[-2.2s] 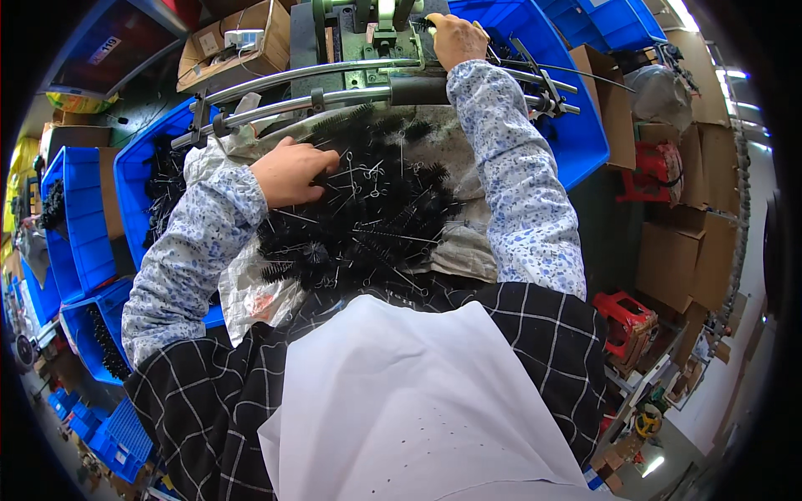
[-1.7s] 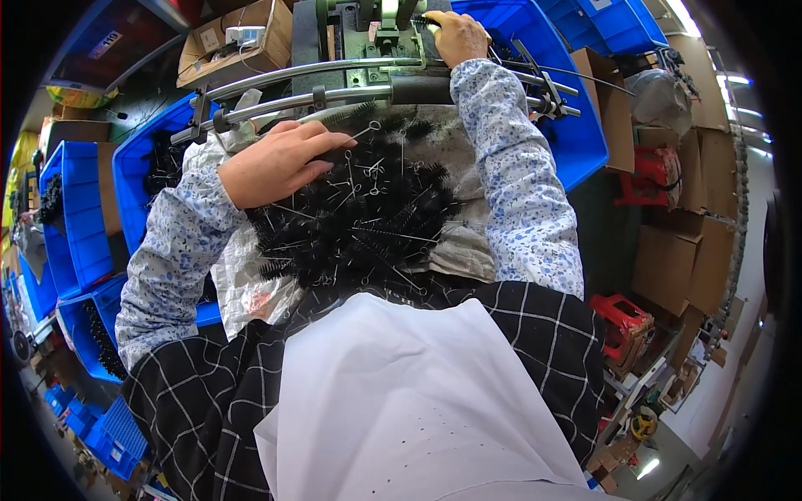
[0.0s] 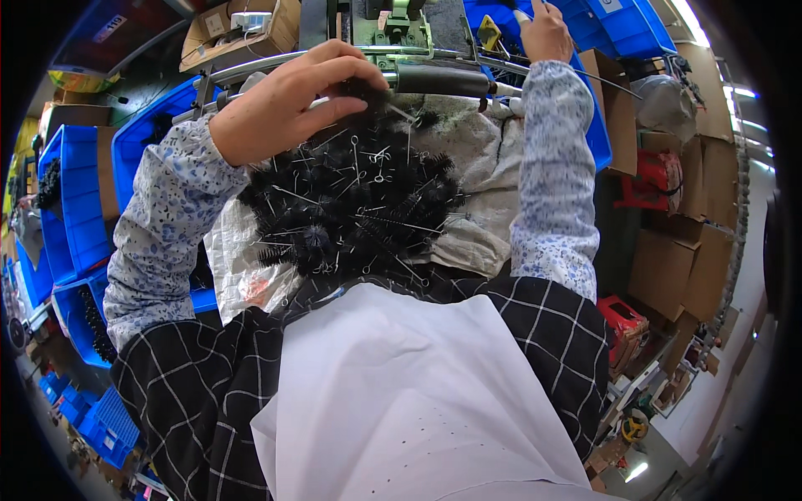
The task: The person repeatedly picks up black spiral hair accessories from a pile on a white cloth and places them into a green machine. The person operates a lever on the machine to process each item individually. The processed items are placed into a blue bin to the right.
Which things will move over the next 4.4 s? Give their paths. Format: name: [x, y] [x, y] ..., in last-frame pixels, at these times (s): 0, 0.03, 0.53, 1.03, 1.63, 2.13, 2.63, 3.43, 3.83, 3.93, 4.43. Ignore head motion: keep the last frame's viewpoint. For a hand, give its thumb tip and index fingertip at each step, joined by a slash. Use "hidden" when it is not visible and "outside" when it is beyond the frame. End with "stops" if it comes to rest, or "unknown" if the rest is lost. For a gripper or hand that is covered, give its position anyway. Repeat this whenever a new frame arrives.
sliding machine lever with black grip: [442, 81] [442, 81] [442, 81] [442, 81] [429, 78] [393, 77] [446, 79] [439, 79] [439, 79] [439, 79] [430, 79]
black spiral brush with wire stem: [367, 95] [372, 89] [443, 16] [427, 11] [432, 14] [403, 13] [451, 13] hidden hidden hidden hidden
black spiral brush with wire stem: hidden hidden hidden [311, 134] [314, 105] [323, 90] [351, 95] [444, 14] [437, 14] stops
black spiral brush with wire stem: hidden hidden hidden hidden hidden hidden hidden [356, 212] [347, 188] [336, 177] [332, 112]
left hand: [353, 108]/[381, 83] [360, 100]/[387, 74] [329, 156]/[343, 120] [311, 142]/[328, 128] [310, 117]/[327, 96] [309, 102]/[330, 81] [331, 99]/[347, 77] [337, 224]/[350, 202] [327, 202]/[360, 173] [323, 184]/[359, 161] [324, 130]/[351, 106]
right hand: [504, 17]/[502, 6] [502, 15]/[501, 2] [451, 24]/[449, 12] [441, 17]/[437, 4] [445, 28]/[453, 12] [419, 26]/[427, 14] [487, 15]/[487, 10] [458, 20]/[452, 6] [450, 18]/[447, 6] [446, 16]/[445, 6] [450, 26]/[458, 10]

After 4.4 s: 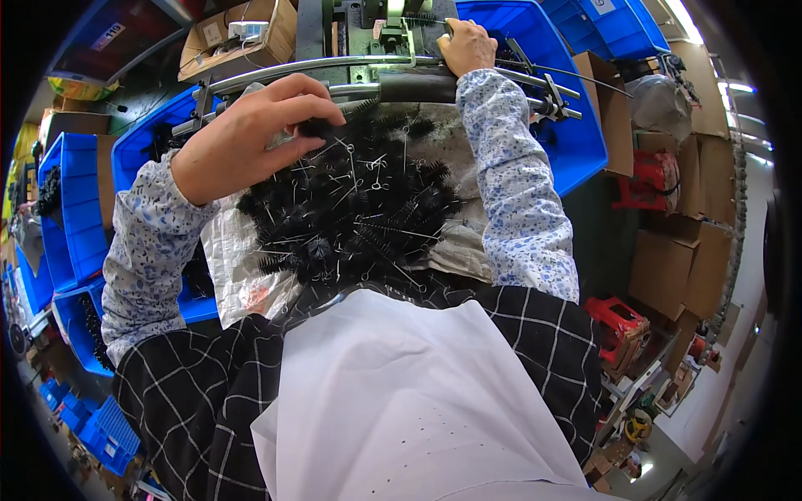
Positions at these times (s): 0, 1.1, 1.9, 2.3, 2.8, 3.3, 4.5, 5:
sliding machine lever with black grip: [421, 89] [431, 89] [431, 89] [431, 89] [391, 87] [430, 89] stops
black spiral brush with wire stem: [318, 129] [342, 120] [429, 22] [427, 20] [403, 21] [435, 22] hidden hidden
black spiral brush with wire stem: hidden hidden [322, 254] [297, 209] [303, 168] [293, 142] [425, 20] [432, 21]
black spiral brush with wire stem: hidden hidden hidden hidden hidden hidden [310, 205] [290, 155]
left hand: [311, 146]/[336, 123] [328, 128]/[348, 109] [312, 270]/[329, 252] [280, 220]/[297, 200] [285, 187]/[303, 161] [280, 156]/[294, 135] [300, 215]/[318, 192] [287, 171]/[303, 143]
right hand: [441, 35]/[450, 18] [499, 23]/[494, 17] [443, 29]/[441, 17] [437, 25]/[441, 16] [417, 33]/[423, 19] [445, 35]/[453, 23] [441, 27]/[433, 13] [446, 31]/[451, 12]

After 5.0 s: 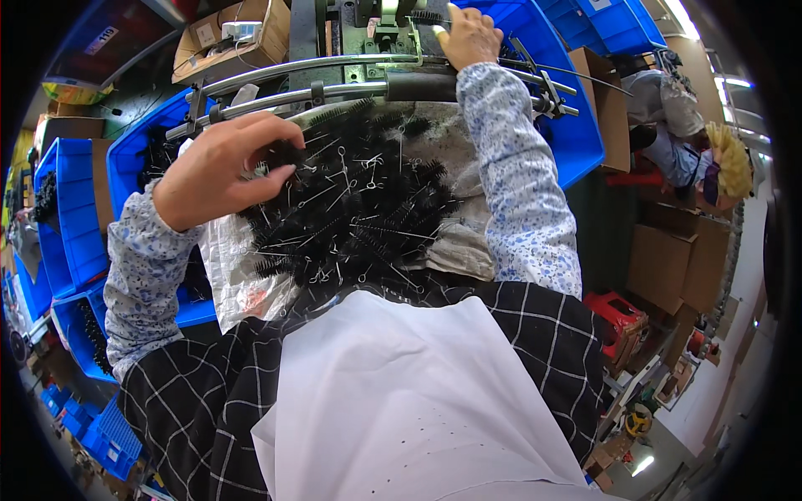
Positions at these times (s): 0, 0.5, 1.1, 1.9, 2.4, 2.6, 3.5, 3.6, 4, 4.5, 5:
sliding machine lever with black grip: [426, 88] [376, 86] [437, 86] [426, 88] [426, 88] [426, 88] [387, 88] [411, 88] [442, 86] [430, 90] [430, 90]
black spiral brush with wire stem: [427, 18] [388, 18] [437, 19] hidden hidden hidden hidden hidden hidden hidden hidden
black spiral brush with wire stem: [283, 157] [291, 132] [301, 125] [422, 21] [419, 19] [426, 18] [397, 23] [418, 20] [440, 22] hidden hidden
black spiral brush with wire stem: hidden hidden hidden hidden [290, 222] [277, 199] [270, 129] [262, 129] [296, 119] [360, 89] [427, 22]
left hand: [280, 173]/[296, 144] [283, 154]/[303, 123] [263, 130]/[298, 109] [298, 199]/[318, 154] [278, 224]/[291, 215] [264, 206]/[282, 193] [236, 140]/[261, 113] [230, 140]/[252, 111] [266, 127]/[290, 101] [348, 111]/[352, 85] [342, 221]/[355, 213]
right hand: [442, 27]/[446, 9] [404, 29]/[413, 21] [459, 20]/[461, 15] [436, 33]/[433, 20] [431, 24]/[430, 12] [436, 27]/[443, 12] [410, 35]/[416, 19] [428, 34]/[434, 23] [473, 22]/[465, 18] [391, 84]/[384, 63] [439, 27]/[436, 16]

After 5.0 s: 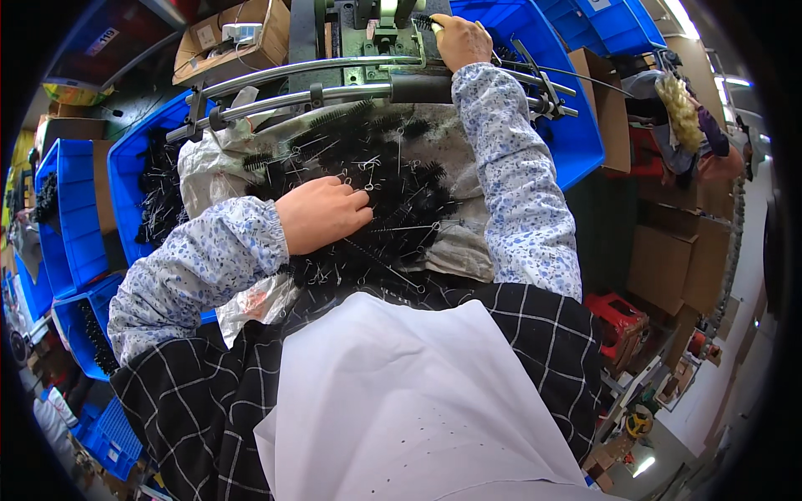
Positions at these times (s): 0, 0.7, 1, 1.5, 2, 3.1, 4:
sliding machine lever with black grip: [427, 89] [427, 89] [391, 90] [413, 90] [426, 91] stops
black spiral brush with wire stem: [425, 23] [426, 20] [397, 21] [419, 20] hidden hidden hidden
black spiral brush with wire stem: hidden [324, 198] [280, 156] [297, 123] [344, 124] [416, 20] [430, 19]
black spiral brush with wire stem: hidden hidden hidden hidden hidden [366, 235] [328, 176]
left hand: [340, 222]/[353, 214] [307, 212]/[333, 183] [277, 174]/[292, 147] [278, 138]/[309, 111] [334, 138]/[352, 115] [350, 250]/[376, 225] [331, 191]/[341, 157]
right hand: [437, 27]/[434, 17] [444, 37]/[451, 20] [416, 34]/[422, 21] [432, 35]/[438, 20] [507, 16]/[509, 9] [432, 26]/[428, 12] [444, 35]/[452, 16]

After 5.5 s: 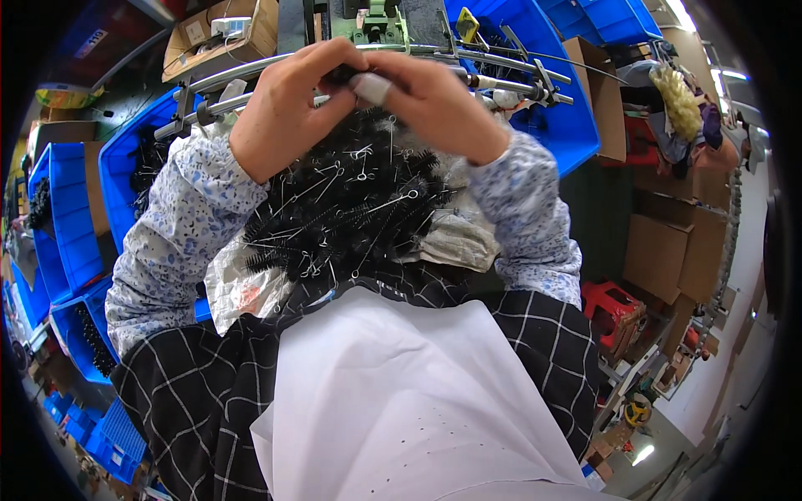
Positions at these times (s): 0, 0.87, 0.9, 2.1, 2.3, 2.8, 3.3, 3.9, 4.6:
sliding machine lever with black grip: hidden [412, 77] [412, 77] [434, 73] [439, 73] [426, 77] [426, 77] [426, 77] [374, 78]
black spiral brush with wire stem: [343, 76] [407, 8] [407, 7] [429, 12] [432, 9] hidden hidden hidden hidden
black spiral brush with wire stem: hidden [352, 218] [354, 217] [306, 139] [321, 133] [330, 120] [423, 15] [416, 9] [387, 11]
black spiral brush with wire stem: hidden hidden hidden hidden hidden hidden hidden [286, 166] [265, 140]
left hand: [350, 94]/[358, 60] [350, 234]/[361, 205] [351, 232]/[363, 202] [302, 138]/[315, 119] [305, 134]/[317, 111] [329, 131]/[330, 104] [234, 242]/[224, 235] [280, 176]/[285, 149] [279, 160]/[280, 126]
right hand: [373, 81]/[362, 53] [425, 15]/[420, 1] [426, 15]/[423, 0] [446, 19]/[450, 8] [465, 8]/[461, 3] [354, 115]/[336, 104] [438, 21]/[435, 11] [428, 13]/[425, 3] [401, 23]/[407, 8]

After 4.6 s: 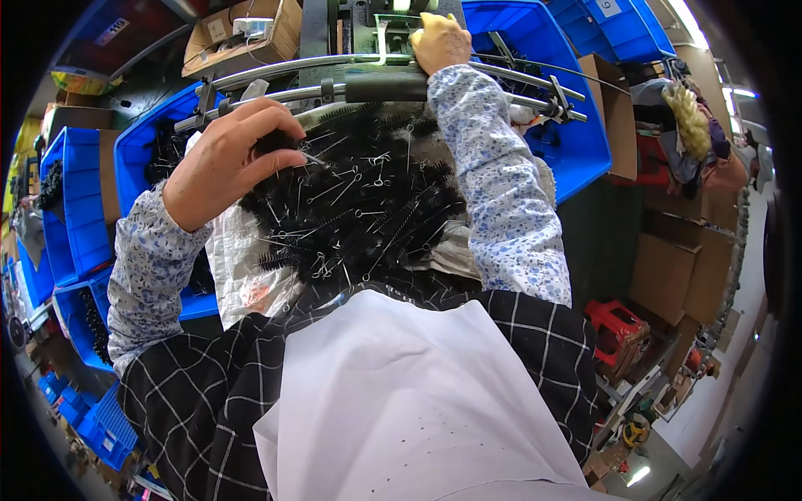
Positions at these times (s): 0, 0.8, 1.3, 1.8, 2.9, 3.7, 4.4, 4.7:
sliding machine lever with black grip: [387, 88] [437, 88] [437, 88] [437, 88] [374, 87] [438, 89] stops
black spiral brush with wire stem: [278, 145] [331, 117] [371, 64] [429, 18] [389, 19] hidden hidden hidden
black spiral brush with wire stem: hidden hidden hidden [286, 202] [247, 123] [303, 102] [435, 21] [431, 21]
left hand: [292, 166]/[294, 132] [312, 127]/[325, 100] [315, 135]/[316, 93] [282, 217]/[288, 193] [237, 118]/[237, 98] [292, 115]/[309, 89] [262, 162]/[270, 134] [259, 166]/[268, 138]
right hand: [414, 32]/[421, 17] [494, 17]/[494, 13] [390, 70]/[383, 57] [444, 25]/[441, 11] [407, 31]/[412, 18] [510, 22]/[510, 13] [452, 29]/[448, 17] [446, 27]/[440, 16]

